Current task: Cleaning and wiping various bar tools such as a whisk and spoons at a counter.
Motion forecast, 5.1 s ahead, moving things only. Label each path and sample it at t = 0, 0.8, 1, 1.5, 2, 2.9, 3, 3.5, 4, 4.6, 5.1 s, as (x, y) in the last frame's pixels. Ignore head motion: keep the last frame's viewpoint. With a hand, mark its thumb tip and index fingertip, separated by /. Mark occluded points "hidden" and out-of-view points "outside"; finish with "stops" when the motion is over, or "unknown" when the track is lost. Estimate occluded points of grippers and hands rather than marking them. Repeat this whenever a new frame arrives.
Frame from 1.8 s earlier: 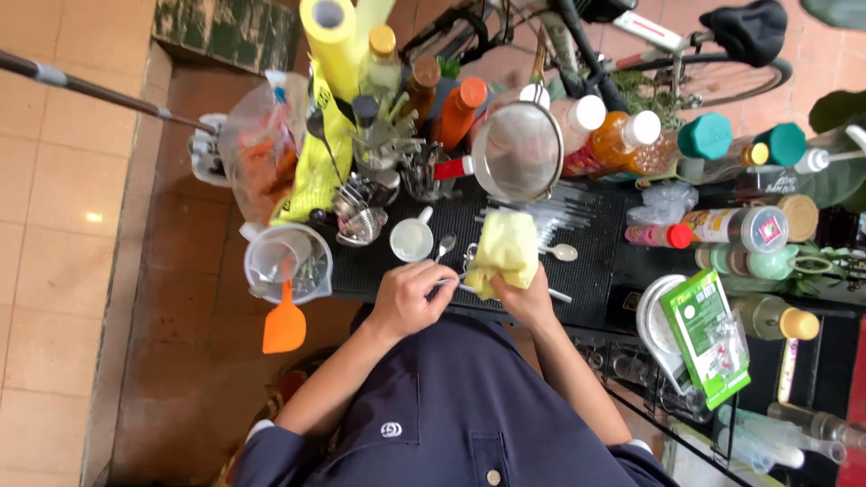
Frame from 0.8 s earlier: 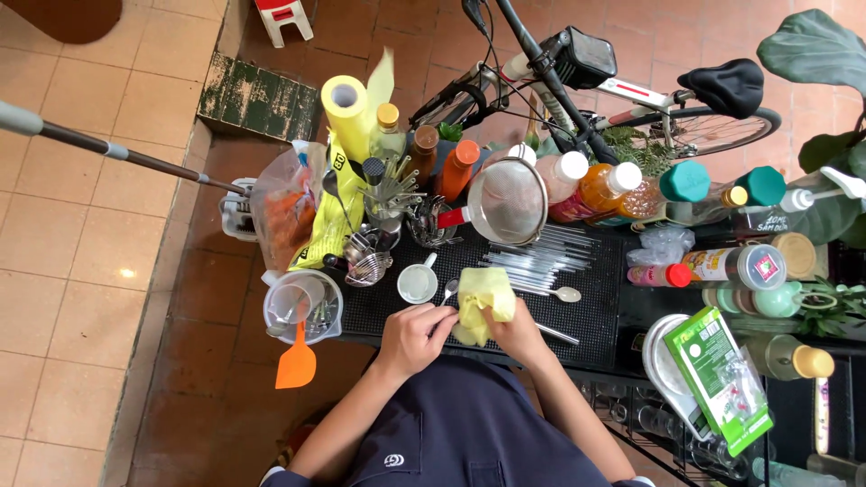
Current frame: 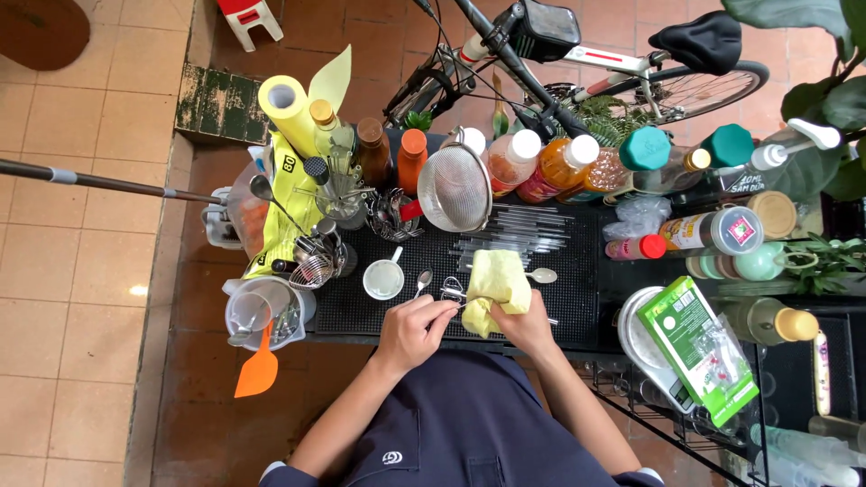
yellow cloth: (495, 287) (499, 277) (482, 285) (541, 273) (515, 279) (512, 289) (519, 292) (527, 289) (490, 301) (513, 283) (535, 274)
long thin metal spoon: (463, 303) (466, 294) (482, 284) (475, 309) (470, 302) (468, 321) (471, 318) (472, 310) (478, 308) (466, 311) (462, 315)
left hand: (452, 311)/(453, 306) (452, 304)/(455, 298) (454, 302)/(455, 300) (464, 311)/(467, 306) (457, 309)/(460, 302) (452, 322)/(437, 346) (451, 319)/(437, 344) (459, 312)/(458, 340) (455, 316)/(457, 343) (459, 314)/(450, 333) (456, 323)/(438, 335)
right hand: (490, 301)/(488, 289) (491, 288)/(491, 264) (473, 295)/(469, 277) (519, 287)/(536, 263) (501, 288)/(509, 267) (497, 296)/(494, 280) (508, 292)/(498, 281) (521, 290)/(510, 279) (463, 324)/(470, 301) (499, 288)/(497, 276) (510, 284)/(518, 264)

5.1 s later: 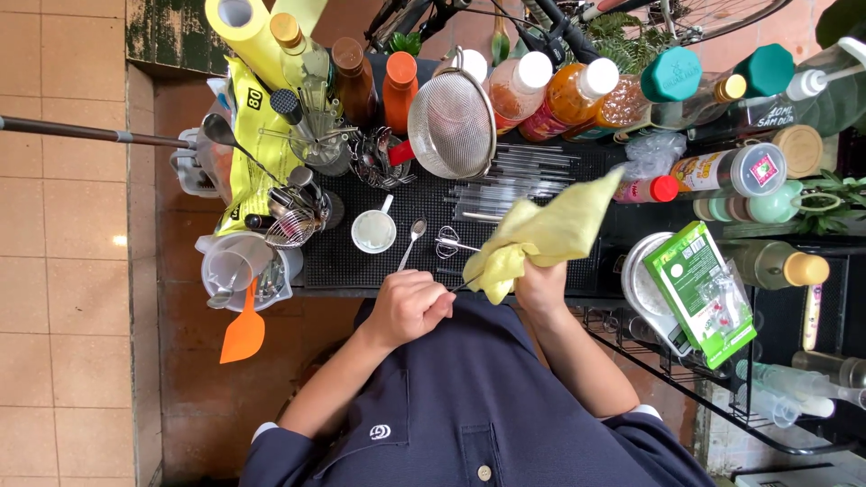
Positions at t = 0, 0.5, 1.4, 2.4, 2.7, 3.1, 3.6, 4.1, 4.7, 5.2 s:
yellow cloth: (539, 238) (479, 248) (509, 227) (532, 245) (512, 221) (471, 235) (510, 225) (524, 228) (502, 236) (460, 244)
long thin metal spoon: (461, 288) (470, 261) (469, 279) (477, 292) (453, 274) (424, 253) (392, 230) (362, 233) (350, 242) (361, 231)
left hand: (455, 297)/(436, 309) (451, 290)/(435, 299) (462, 291)/(441, 302) (460, 291)/(432, 321) (473, 286)/(469, 316) (444, 267)/(449, 280) (391, 258)/(402, 245) (374, 234)/(370, 231) (357, 233)/(354, 229) (395, 261)/(379, 248)
right hand: (511, 250)/(521, 228) (468, 271)/(472, 237) (494, 249)/(498, 215) (533, 236)/(514, 225) (505, 240)/(497, 229) (481, 244)/(471, 235) (517, 236)/(509, 224) (527, 239)/(523, 224) (507, 243)/(501, 229) (465, 261)/(461, 242)

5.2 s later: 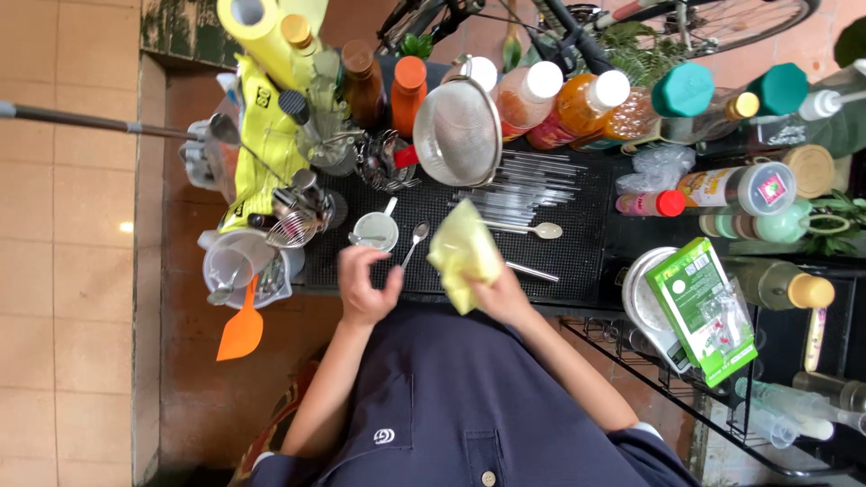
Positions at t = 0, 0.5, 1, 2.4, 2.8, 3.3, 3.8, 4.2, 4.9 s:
yellow cloth: (464, 252) (417, 284) (414, 282) (427, 275) (426, 275) (419, 328) hidden hidden (349, 308)
bunch of clear glass straws: (536, 170) (536, 170) (536, 170) (517, 166) (514, 169) (514, 173) (495, 178) (499, 187) (507, 237)
left hand: (398, 266)/(383, 252) (404, 276)/(414, 266) (401, 274)/(409, 265) (413, 268)/(422, 259) (413, 266)/(421, 259) (412, 310)/(419, 311) outside outside (354, 287)/(360, 290)
right hand: (468, 269)/(465, 250) (498, 200)/(495, 176) (518, 198)/(523, 149) (519, 191)/(520, 155) (520, 188)/(518, 163) (521, 191)/(519, 165) (520, 184)/(518, 166) (521, 190)/(518, 172) (489, 218)/(507, 210)

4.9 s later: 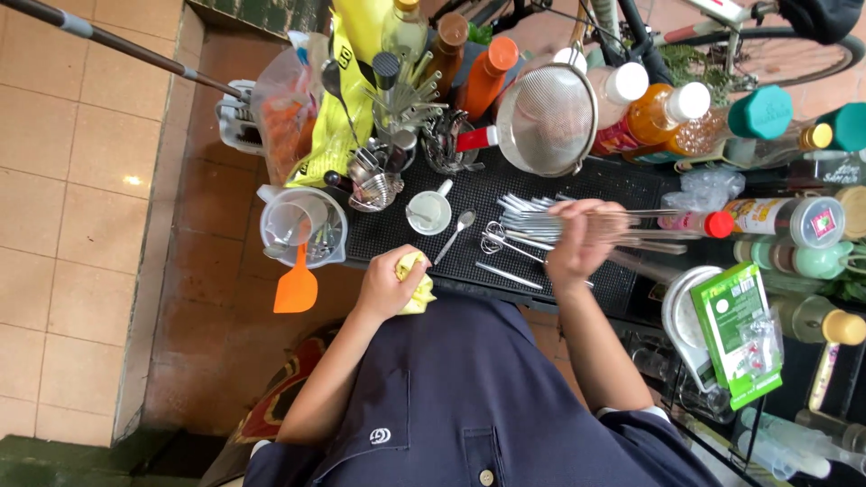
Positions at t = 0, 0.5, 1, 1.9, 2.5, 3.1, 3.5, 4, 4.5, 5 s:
yellow cloth: (415, 281) (394, 281) (397, 276) (410, 274) (421, 269) (429, 265) (439, 264) (449, 262) stops
bunch of clear glass straws: (616, 227) (468, 185) (444, 201) (435, 206) (432, 195) stops
bunch of clear glass straws: (530, 218) (530, 218) (530, 218) (530, 218) (530, 218) (530, 218) (530, 218) (533, 202) stops
left hand: (425, 261)/(427, 266) (403, 265)/(399, 263) (404, 259)/(403, 258) (421, 258)/(416, 257) (433, 258)/(429, 254) (440, 250)/(435, 249) (450, 249)/(447, 247) (461, 248)/(455, 246) stops
right hand: (576, 210)/(598, 204) (437, 189)/(447, 179) (422, 199)/(430, 192) (459, 204)/(440, 198) (458, 193)/(452, 198) (513, 215)/(517, 190) (540, 226)/(561, 182) (549, 222)/(561, 184) (560, 213)/(562, 183) (563, 198)/(564, 185)

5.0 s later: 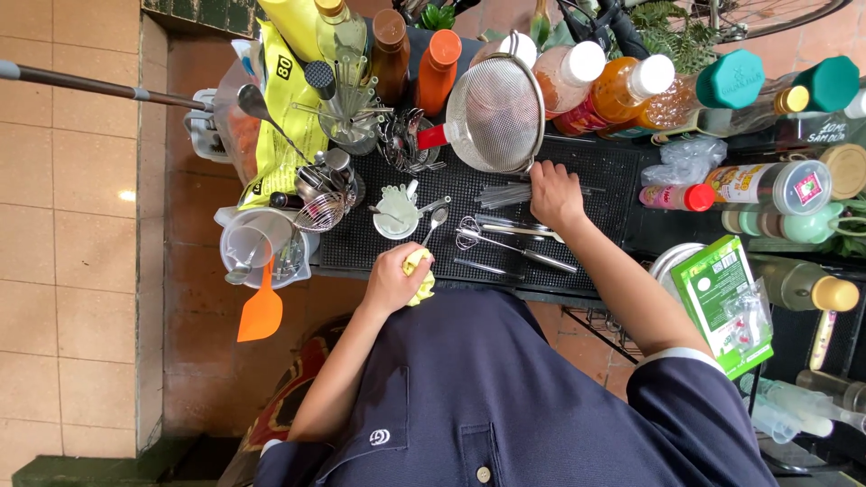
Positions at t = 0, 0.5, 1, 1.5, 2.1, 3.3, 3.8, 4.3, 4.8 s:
yellow cloth: (421, 273) (421, 276) (424, 277) (423, 277) (424, 277) (419, 277) (396, 280) (422, 274) (407, 280)
bunch of clear glass straws: (517, 193) (566, 169) (591, 184) (574, 181) (569, 181) (561, 188) (472, 227) (468, 236) (432, 248)
left hand: (429, 258)/(427, 256) (430, 260)/(429, 258) (433, 261)/(432, 261) (433, 261)/(432, 260) (434, 260)/(432, 260) (428, 261)/(428, 260) (403, 261)/(402, 259) (429, 286)/(420, 271) (408, 293)/(396, 273)
right hand: (540, 192)/(540, 178) (566, 170)/(570, 168) (565, 171)/(572, 168) (552, 171)/(558, 170) (550, 171)/(558, 169) (557, 169)/(559, 173) (487, 227)/(489, 221) (480, 238)/(480, 230) (411, 250)/(416, 245)

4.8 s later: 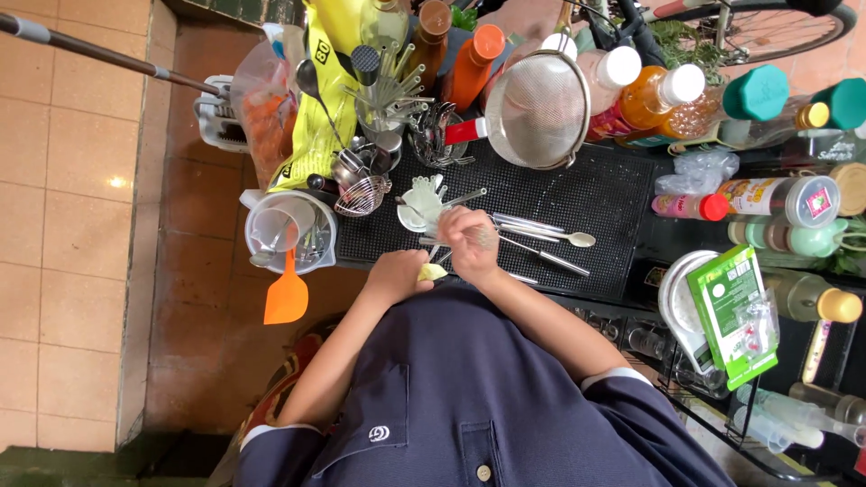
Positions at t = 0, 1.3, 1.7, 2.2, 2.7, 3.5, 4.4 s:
yellow cloth: (430, 272) (405, 269) (404, 268) (408, 261) stops
bunch of clear glass straws: (467, 237) (426, 205) stops
single clear glass straw: (520, 277) (520, 277) (501, 254) (554, 185) (536, 201) (527, 237) (535, 238)
left hand: (430, 285)/(419, 265) (412, 270)/(406, 261) (416, 263)/(400, 257) (419, 257)/(404, 254) stops
right hand: (452, 236)/(455, 232) (505, 242)/(514, 226) (499, 260)/(500, 252) (548, 197)/(557, 195) (540, 212)/(545, 207) (531, 230)/(541, 216) (532, 226)/(537, 212)

